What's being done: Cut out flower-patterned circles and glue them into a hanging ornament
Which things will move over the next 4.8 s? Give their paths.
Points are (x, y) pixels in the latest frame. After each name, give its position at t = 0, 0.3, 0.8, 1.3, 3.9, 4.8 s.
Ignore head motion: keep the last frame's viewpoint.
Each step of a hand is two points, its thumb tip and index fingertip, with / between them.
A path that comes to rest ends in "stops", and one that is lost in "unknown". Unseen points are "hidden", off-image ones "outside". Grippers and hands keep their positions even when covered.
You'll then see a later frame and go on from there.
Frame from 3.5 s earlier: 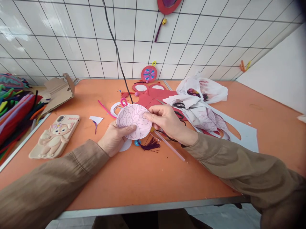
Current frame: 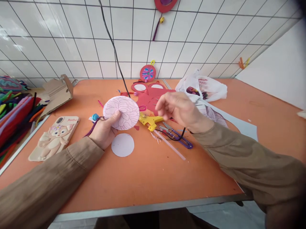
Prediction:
flower-patterned paper ornament with bell and tassel: (121, 113) (134, 123) (136, 125) (136, 126) (133, 126) (129, 123)
left hand: (125, 111)/(125, 107) (135, 122)/(136, 119) (136, 122)/(138, 121) (137, 124)/(139, 122) (139, 130)/(138, 122) (132, 119)/(132, 118)
right hand: (159, 97)/(156, 112) (144, 120)/(144, 115) (148, 114)/(146, 115) (147, 114)/(145, 118) (141, 125)/(136, 129) (162, 122)/(152, 120)

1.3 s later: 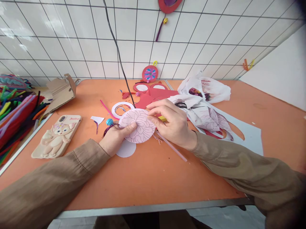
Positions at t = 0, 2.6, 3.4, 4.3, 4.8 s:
flower-patterned paper ornament with bell and tassel: (137, 125) (134, 125) (131, 122) stops
yellow hot glue gun: (162, 118) hidden (155, 122) (168, 109) (158, 117)
left hand: (138, 123)/(140, 122) (140, 130)/(140, 122) (134, 119)/(134, 117) stops
right hand: (149, 114)/(147, 117) (143, 124)/(138, 129) (164, 123)/(153, 120) (158, 117)/(162, 116) (154, 123)/(161, 122)

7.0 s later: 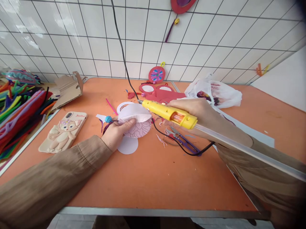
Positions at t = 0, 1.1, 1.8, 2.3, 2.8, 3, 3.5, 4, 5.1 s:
flower-patterned paper ornament with bell and tassel: (135, 121) (140, 124) (147, 133) (148, 135) (150, 137) (148, 133) (147, 133) (144, 127) (146, 124)
yellow hot glue gun: (169, 114) (162, 115) (144, 113) stops
left hand: (137, 118)/(139, 118) (141, 128)/(141, 122) (148, 136)/(150, 132) (151, 132)/(152, 134) (153, 134)/(152, 136) (148, 129)/(148, 132) (146, 127)/(147, 130) (144, 121)/(145, 121) (143, 120)/(135, 102)
right hand: (164, 120)/(168, 120) (166, 111)/(155, 106) (144, 126)/(160, 129) (141, 127)/(149, 129) (139, 123)/(155, 129) (151, 109)/(154, 126) (144, 119)/(158, 125) (146, 116)/(162, 120) (152, 118)/(156, 123)

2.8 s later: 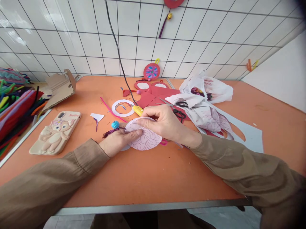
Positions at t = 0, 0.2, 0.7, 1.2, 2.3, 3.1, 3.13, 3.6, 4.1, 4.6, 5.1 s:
flower-patterned paper ornament with bell and tassel: (144, 134) (142, 130) (141, 130) (138, 124) (139, 121) (138, 127) (138, 127) (140, 131) (133, 118) (135, 120) (129, 119)
left hand: (147, 130)/(147, 133) (142, 126)/(143, 130) (140, 124)/(142, 127) (137, 118)/(139, 118) (136, 117)/(128, 99) (141, 122)/(133, 132) (141, 122)/(133, 132) (146, 128)/(134, 137) (131, 111)/(129, 122) (137, 117)/(137, 120) (131, 113)/(130, 114)
right hand: (132, 120)/(149, 125) (142, 105)/(148, 123) (137, 116)/(151, 122) (140, 113)/(156, 116) (145, 115)/(149, 120) (147, 112)/(142, 119) (147, 113)/(141, 119) (139, 116)/(144, 122) (140, 108)/(149, 117) (140, 115)/(152, 119) (156, 109)/(156, 111)

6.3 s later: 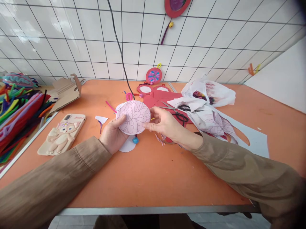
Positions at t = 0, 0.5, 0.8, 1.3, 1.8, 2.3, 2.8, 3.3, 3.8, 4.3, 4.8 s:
flower-patterned paper ornament with bell and tassel: (133, 118) (136, 121) (136, 123) (139, 127) (138, 127) (139, 128) (139, 129) (140, 129) (142, 128) stops
left hand: (130, 112)/(135, 110) (121, 104)/(138, 110) (128, 110)/(139, 111) (140, 121)/(141, 123) (132, 114)/(141, 118) (135, 116)/(142, 122) (137, 118)/(142, 124) (136, 117)/(141, 123) (144, 127)/(143, 127) (145, 129)/(142, 129) (146, 131)/(140, 134)
right hand: (140, 127)/(146, 118) (142, 126)/(150, 123) (142, 127)/(148, 124) (142, 121)/(148, 121) (146, 119)/(148, 115) (147, 120)/(148, 119) (148, 120)/(146, 122) (146, 123)/(144, 114) (144, 116)/(155, 123) (143, 123)/(155, 125) (145, 125)/(149, 119)

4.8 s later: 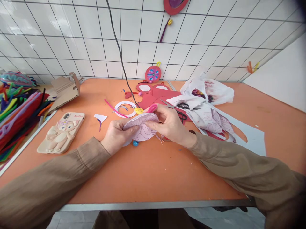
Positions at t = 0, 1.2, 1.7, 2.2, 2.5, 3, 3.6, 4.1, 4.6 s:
flower-patterned paper ornament with bell and tassel: (142, 127) (136, 119) (135, 128) (124, 113) (106, 98) (145, 171) (147, 176) (147, 156) (145, 135)
white paper ring: (126, 109) (126, 109) (126, 109) (126, 109) (126, 109) (126, 109) (116, 106) (122, 95) (148, 126)
left hand: (145, 128)/(139, 132) (137, 118)/(137, 120) (134, 115)/(136, 123) (116, 98)/(123, 103) (94, 77)/(102, 76) (150, 148)/(143, 161) (153, 154)/(152, 164) (147, 134)/(148, 146) (143, 122)/(147, 126)
right hand: (144, 123)/(147, 117) (139, 124)/(143, 126) unknown

